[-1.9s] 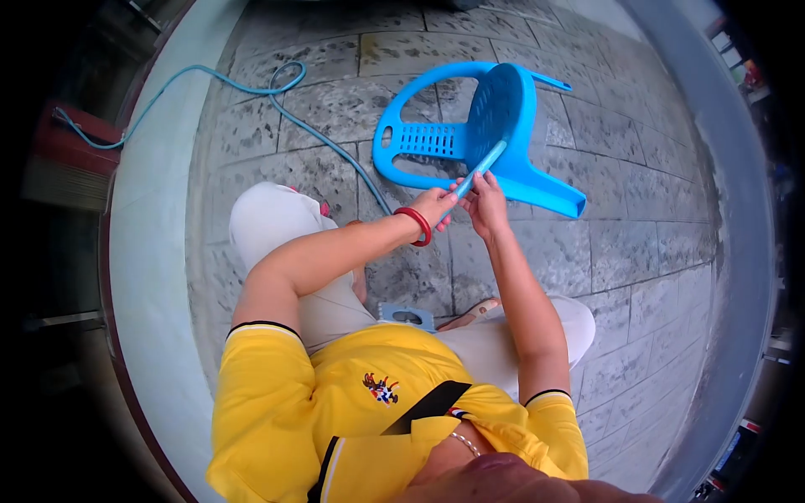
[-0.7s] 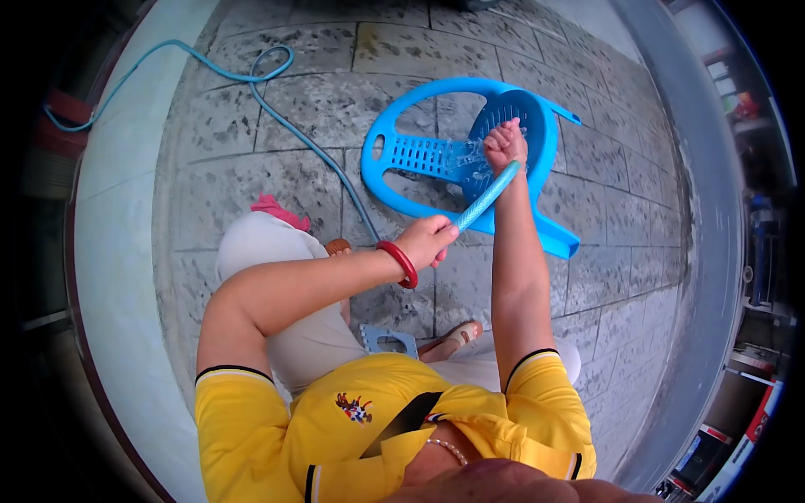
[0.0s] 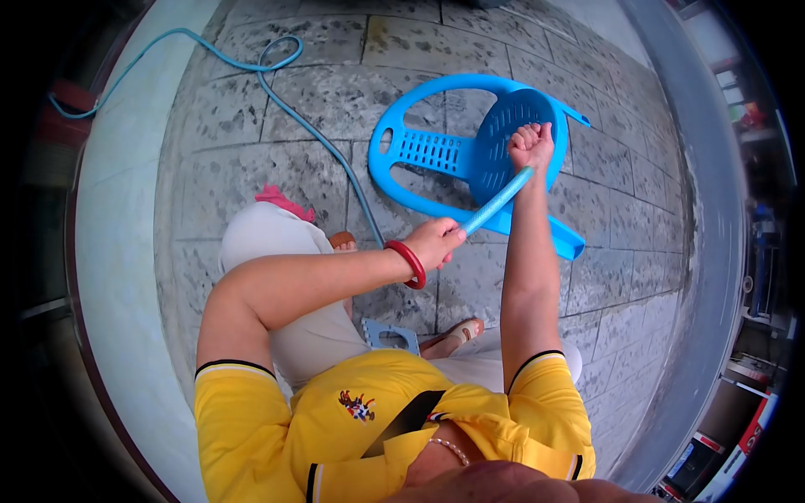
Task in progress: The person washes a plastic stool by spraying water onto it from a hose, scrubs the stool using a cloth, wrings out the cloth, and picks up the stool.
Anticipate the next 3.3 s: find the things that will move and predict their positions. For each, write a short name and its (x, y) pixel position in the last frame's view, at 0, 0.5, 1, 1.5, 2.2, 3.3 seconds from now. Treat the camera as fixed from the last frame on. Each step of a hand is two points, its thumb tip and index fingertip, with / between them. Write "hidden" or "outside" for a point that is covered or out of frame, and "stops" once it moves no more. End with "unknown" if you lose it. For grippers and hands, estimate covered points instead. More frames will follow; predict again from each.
blue plastic chair: (493, 153) (493, 153) (493, 153) (493, 153) (493, 153) (519, 178)
light blue garden hose: (481, 216) (440, 144) (394, 159) (435, 209) (475, 249) (492, 255)
left hand: (464, 233)/(461, 243) (432, 157)/(437, 169) (388, 166)/(395, 181) (424, 216)/(421, 228) (459, 255)/(451, 261) (477, 262)/(469, 265)
right hand: (551, 121)/(538, 130) (563, 147)/(552, 140) (557, 199)/(554, 195) (480, 219)/(482, 218) (521, 226)/(521, 220) (568, 262)/(575, 251)

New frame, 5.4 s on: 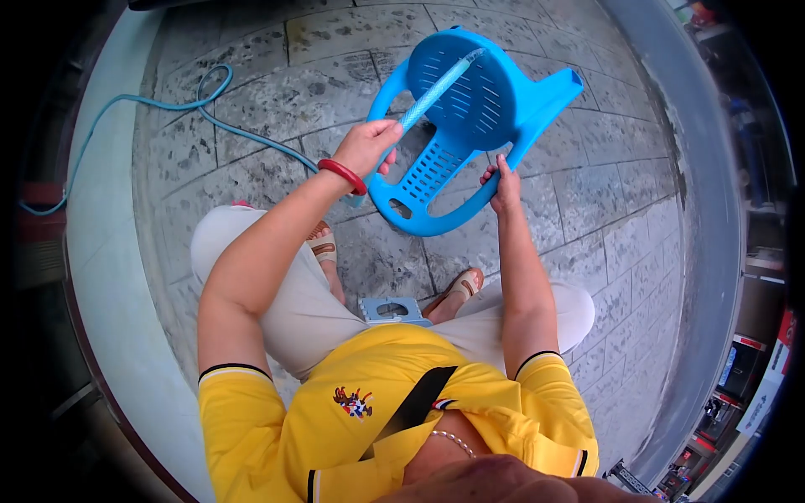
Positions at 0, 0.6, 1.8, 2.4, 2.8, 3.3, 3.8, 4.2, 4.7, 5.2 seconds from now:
blue plastic chair: (463, 116) (463, 116) (503, 115) (522, 130) (480, 97) (480, 97) (480, 97) (485, 94) (461, 108) (448, 105)
light blue garden hose: (419, 109) (414, 126) (420, 135) (432, 149) (425, 146) (485, 158) (492, 182) (504, 181) (488, 185) (483, 168)
left hand: (400, 127)/(404, 137) (397, 140)/(399, 148) (404, 148)/(403, 159) (416, 162)/(415, 170) (420, 157)/(421, 166) (462, 183)/(461, 188) (469, 157)/(467, 136) (480, 128)/(467, 102) (432, 133)/(433, 116) (419, 139)/(421, 119)
right hand: (501, 155)/(498, 159) (502, 149)/(501, 152) (544, 135)/(545, 142) (497, 66)/(491, 63) (402, 90)/(402, 82) (473, 168)/(463, 179) (487, 189)/(474, 196) (497, 189)/(484, 194) (484, 194)/(473, 200) (480, 179)/(469, 186)

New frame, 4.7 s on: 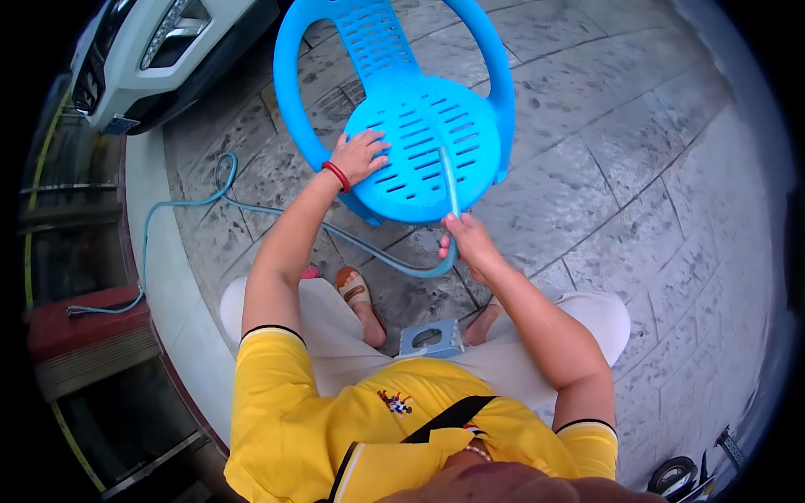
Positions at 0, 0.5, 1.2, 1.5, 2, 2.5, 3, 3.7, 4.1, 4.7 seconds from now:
light blue garden hose: (453, 201) (441, 184) (421, 190) (427, 186) (427, 196) (422, 199) (442, 206) (402, 199) (405, 194) (408, 193)
pink cloth: (309, 272) (309, 272) (309, 272) (297, 274) (289, 278) (238, 201) (426, 145) stops
left hand: (390, 162)/(389, 140) (352, 188)/(357, 162) (324, 288)/(302, 280) (307, 284)/(307, 284) (328, 282)/(328, 278) (190, 220)/(188, 207) (376, 202)/(376, 194) (382, 197)/(386, 198) (401, 200)/(401, 190) (397, 188)/(398, 179)
right hand: (449, 215)/(442, 225) (440, 199)/(435, 209) (423, 204)/(420, 211) (427, 204)/(423, 211) (425, 211)/(423, 221) (419, 212)/(417, 221) (434, 215)/(430, 223) (439, 143)/(449, 140) (414, 160)/(421, 160) (417, 211)/(416, 214)

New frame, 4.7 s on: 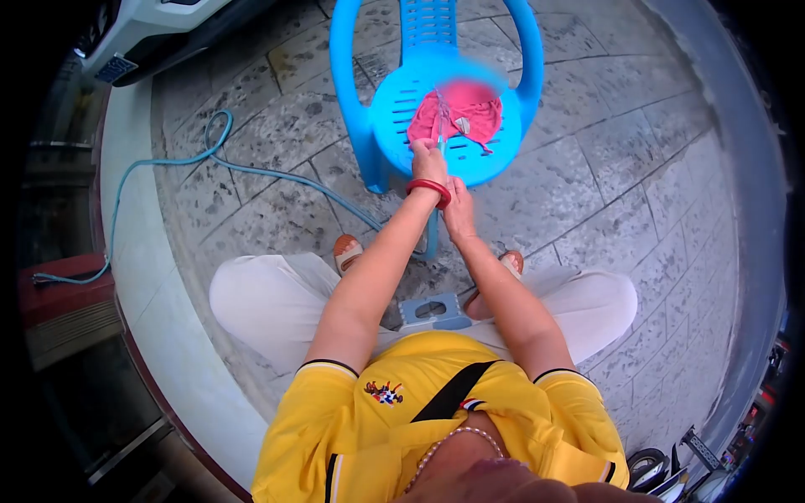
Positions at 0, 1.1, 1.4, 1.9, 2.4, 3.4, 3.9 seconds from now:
light blue garden hose: (441, 157) (420, 137) (420, 132) (429, 136) (431, 136) (433, 134) (426, 133)
pink cloth: (457, 113) (451, 108) (444, 112) (441, 110) (439, 104) (453, 69) (466, 20)
left hand: (431, 151)/(430, 143) (415, 152)/(404, 136) (415, 152)/(409, 137) (422, 155)/(420, 134) (423, 155)/(421, 134) (423, 155)/(421, 133) (420, 154)/(414, 130)
right hand: (452, 173)/(446, 178) (473, 97)/(483, 91) (457, 94)/(464, 80) (437, 87)/(449, 87) (449, 74)/(458, 81) (455, 25)/(458, 21) outside

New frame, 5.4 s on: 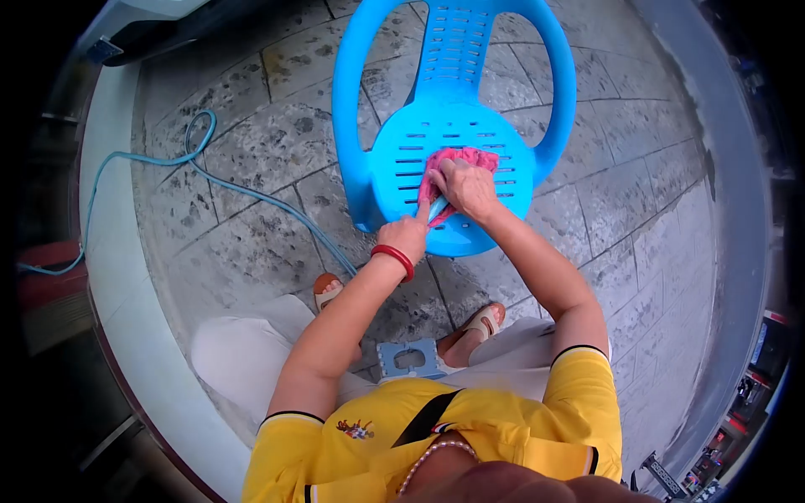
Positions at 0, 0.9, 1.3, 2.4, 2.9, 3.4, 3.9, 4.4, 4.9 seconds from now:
light blue garden hose: (435, 210) (439, 206) (439, 205) (439, 204) (441, 203) (440, 199) (439, 195) (418, 196) (462, 224)
pink cloth: (458, 163) (473, 159) (462, 166) (462, 171) (465, 179) (468, 171) (467, 173) (435, 166) (474, 168)
right hand: (445, 152)/(458, 152) (446, 145)/(455, 150) (471, 125)/(483, 117) (466, 125)/(471, 133) (447, 147)/(455, 136) (466, 142)/(473, 124) (475, 144)/(490, 132) (437, 147)/(446, 132) (520, 207)/(520, 195)

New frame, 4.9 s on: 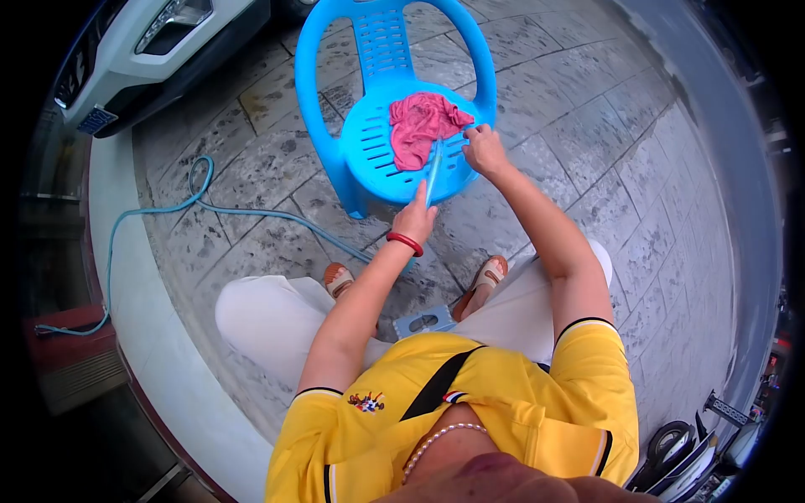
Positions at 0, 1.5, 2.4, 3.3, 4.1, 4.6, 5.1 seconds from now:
light blue garden hose: (431, 179) (453, 230) stops
pink cloth: (421, 126) (392, 122) (396, 109) (426, 137) (458, 109) (445, 109) (469, 117)
left hand: (434, 209)/(419, 181) (369, 112)/(392, 116) (382, 104)/(399, 101) (416, 108)/(439, 117) (470, 132)/(469, 126) (464, 121)/(457, 126) (450, 100)/(482, 106)
right hand: (470, 144)/(468, 136) (367, 133)/(378, 128) (375, 124)/(385, 125) (418, 110)/(420, 106) (439, 81)/(439, 88) (458, 71)/(438, 81) (488, 67)/(440, 65)

